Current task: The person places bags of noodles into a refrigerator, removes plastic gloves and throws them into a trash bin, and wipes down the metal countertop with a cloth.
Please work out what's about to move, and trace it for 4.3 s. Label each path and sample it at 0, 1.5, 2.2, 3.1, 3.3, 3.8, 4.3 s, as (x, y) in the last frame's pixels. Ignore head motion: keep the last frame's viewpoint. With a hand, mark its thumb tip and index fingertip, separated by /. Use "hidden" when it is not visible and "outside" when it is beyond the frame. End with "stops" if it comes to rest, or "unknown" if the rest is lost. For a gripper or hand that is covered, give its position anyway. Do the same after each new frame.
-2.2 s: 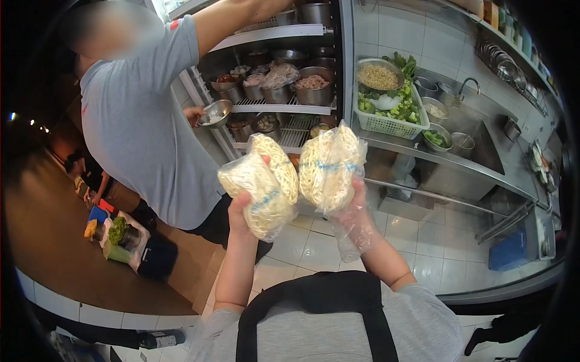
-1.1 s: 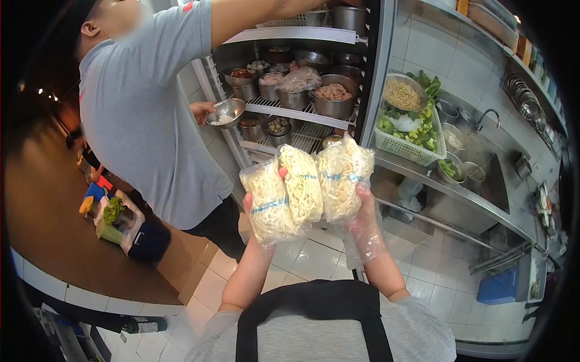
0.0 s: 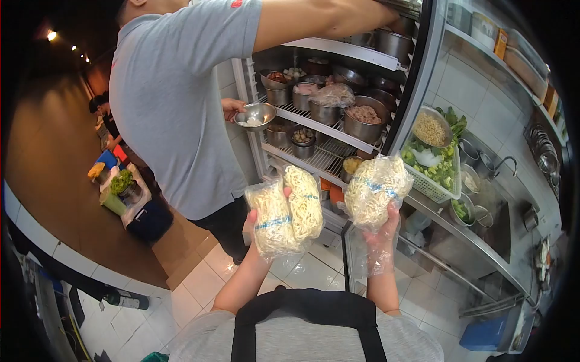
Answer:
bunch of bagged noodles: (285, 210) (301, 240) (295, 229) (254, 145) (230, 66) (280, 5) (327, 9)
bunch of bagged noodles: (376, 190) (333, 231) (347, 221) (357, 5) outside (388, 31) hidden
clear plastic bag glove: (381, 244) (349, 271) (361, 264) (374, 49) (332, 10) (365, 65) hidden
left hand: (252, 208)/(291, 186) (308, 243)/(310, 229) (292, 232)/(301, 215) (246, 144)/(263, 130) (238, 79)/(229, 59) (268, 14)/(276, 5) (312, 10)/(325, 4)
right hand: (389, 202)/(377, 184) (326, 246)/(340, 216) (353, 232)/(344, 219) (354, 17)/outside outside (379, 24)/(410, 10) unknown

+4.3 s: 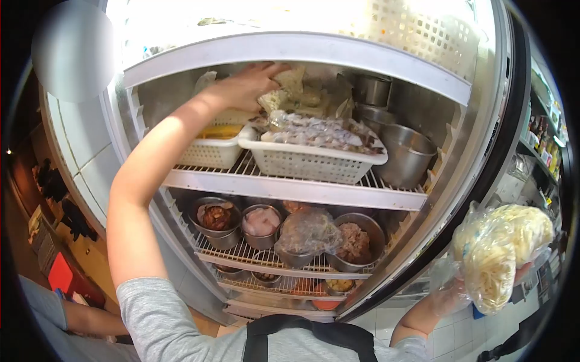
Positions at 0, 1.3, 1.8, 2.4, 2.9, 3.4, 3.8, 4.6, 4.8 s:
bunch of bagged noodles: hidden (261, 115) (178, 125) (245, 95) (303, 92) (309, 95) (316, 98) (306, 99) hidden
clear plastic bag glove: hidden (388, 134) (298, 107) (309, 85) (357, 89) (351, 99) (362, 103) (365, 85) (357, 81)
left hand: (257, 96)/(279, 82) (238, 64)/(254, 69) (133, 110)/(181, 96) (217, 68)/(226, 67) (293, 72)/(287, 74) (306, 113)/(309, 77) (312, 96)/(321, 76) (270, 94)/(267, 74) (242, 132)/(229, 92)

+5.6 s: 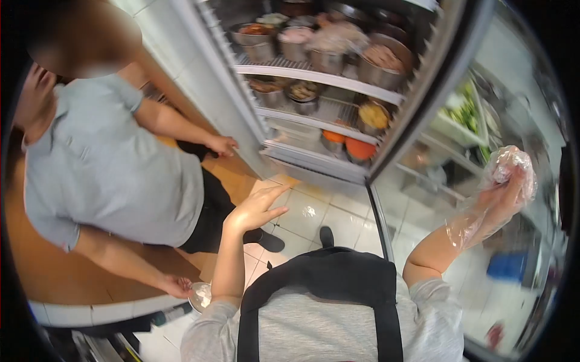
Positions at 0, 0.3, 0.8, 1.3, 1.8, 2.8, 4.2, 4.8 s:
clear plastic bag glove: (498, 190) (507, 318) hidden outside outside hidden hidden hidden
left hand: (287, 207)/(288, 182) (310, 239)/(314, 218) (417, 290)/(428, 273) (420, 357)/(427, 353) (440, 360)/(449, 352) (498, 330)/(502, 321) (536, 304)/(538, 296) (532, 312)/(533, 305)
right hand: (525, 159)/(508, 157) (531, 314)/(516, 313) unknown

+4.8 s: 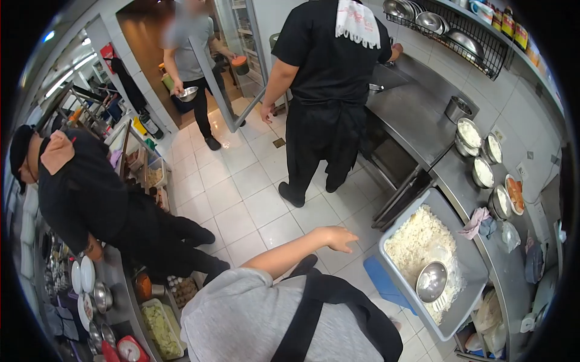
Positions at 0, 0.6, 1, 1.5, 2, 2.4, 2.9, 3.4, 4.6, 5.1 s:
left hand: (348, 250)/(355, 237) (284, 269)/(279, 263) (287, 274)/(281, 269) (284, 267)/(280, 262) (273, 272)/(268, 269) (278, 265)/(273, 260) (277, 273)/(272, 269) (297, 269)/(292, 264) (302, 267)/(299, 261) (299, 270)/(295, 264)
right hand: (388, 315)/(386, 318) (387, 310)/(385, 314) (385, 309)/(384, 313) (383, 303)/(382, 308) (384, 296)/(382, 301) (385, 295)/(384, 300) (385, 298)/(384, 302) (388, 324)/(390, 325) (383, 321)/(384, 324) (385, 316)/(385, 319)

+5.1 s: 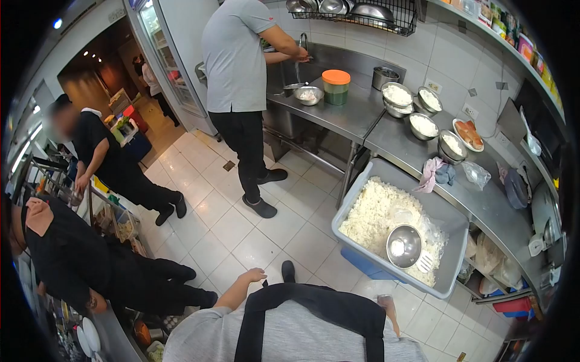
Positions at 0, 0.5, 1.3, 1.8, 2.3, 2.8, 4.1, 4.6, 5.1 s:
clear plastic bag glove: (386, 304) (388, 310) (393, 312) (404, 314) (414, 315) (424, 316) hidden (466, 322) (498, 292)
left hand: (268, 275)/(263, 271) (269, 274)/(265, 271) (272, 280)/(268, 279) (298, 264)/(295, 260) (305, 245)/(300, 243) (311, 265)/(305, 267) (353, 304)/(348, 299) (421, 317)/(411, 315) (500, 301)/(505, 296)
right hand: (375, 295)/(377, 297) (378, 300)/(380, 304) (384, 300)/(382, 304) (388, 325)/(388, 327) (395, 317)/(396, 319) (419, 305)/(419, 308) (434, 331)/(431, 341) (467, 311)/(463, 314) (494, 278)/(493, 280)

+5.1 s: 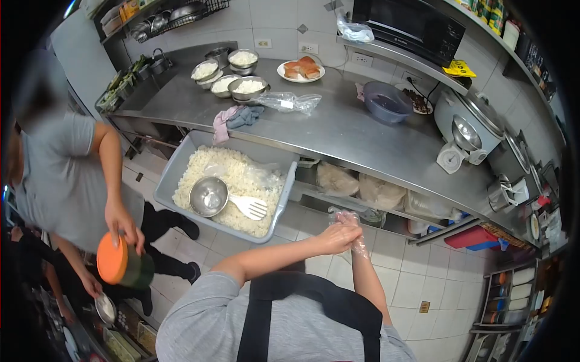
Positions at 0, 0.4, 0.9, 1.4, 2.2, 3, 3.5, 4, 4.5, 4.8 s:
clear plastic bag: (290, 102) (290, 102) (290, 102) (307, 99) (434, 172) (398, 119) (323, 98) (380, 79) (448, 174) (457, 203)
clear plastic bag glove: (349, 228) (362, 179) (337, 115) (370, 108) (437, 177) (394, 133) (321, 98) (378, 84) (448, 175) (457, 202)
translucent blue plastic bowl: (388, 102) (388, 102) (388, 102) (388, 102) (388, 102) (388, 102) (388, 102) (402, 115) (435, 128) (435, 128)
left hand: (352, 241)/(357, 232) (355, 163)/(357, 161) (309, 109)/(308, 101) (310, 101)/(296, 90) (435, 166)/(440, 166) (396, 121)/(393, 116) (319, 103)/(321, 97) (382, 72)/(380, 68) (440, 167)/(444, 169) (461, 203)/(466, 203)
right hand: (339, 210)/(341, 213) (351, 178)/(349, 177) (367, 110)/(363, 107) (386, 106)/(385, 105) (440, 175)/(443, 177) (423, 165)/(426, 154) (395, 116)/(398, 109) (410, 138)/(417, 134) (460, 174)/(465, 174) (467, 210)/(464, 204)

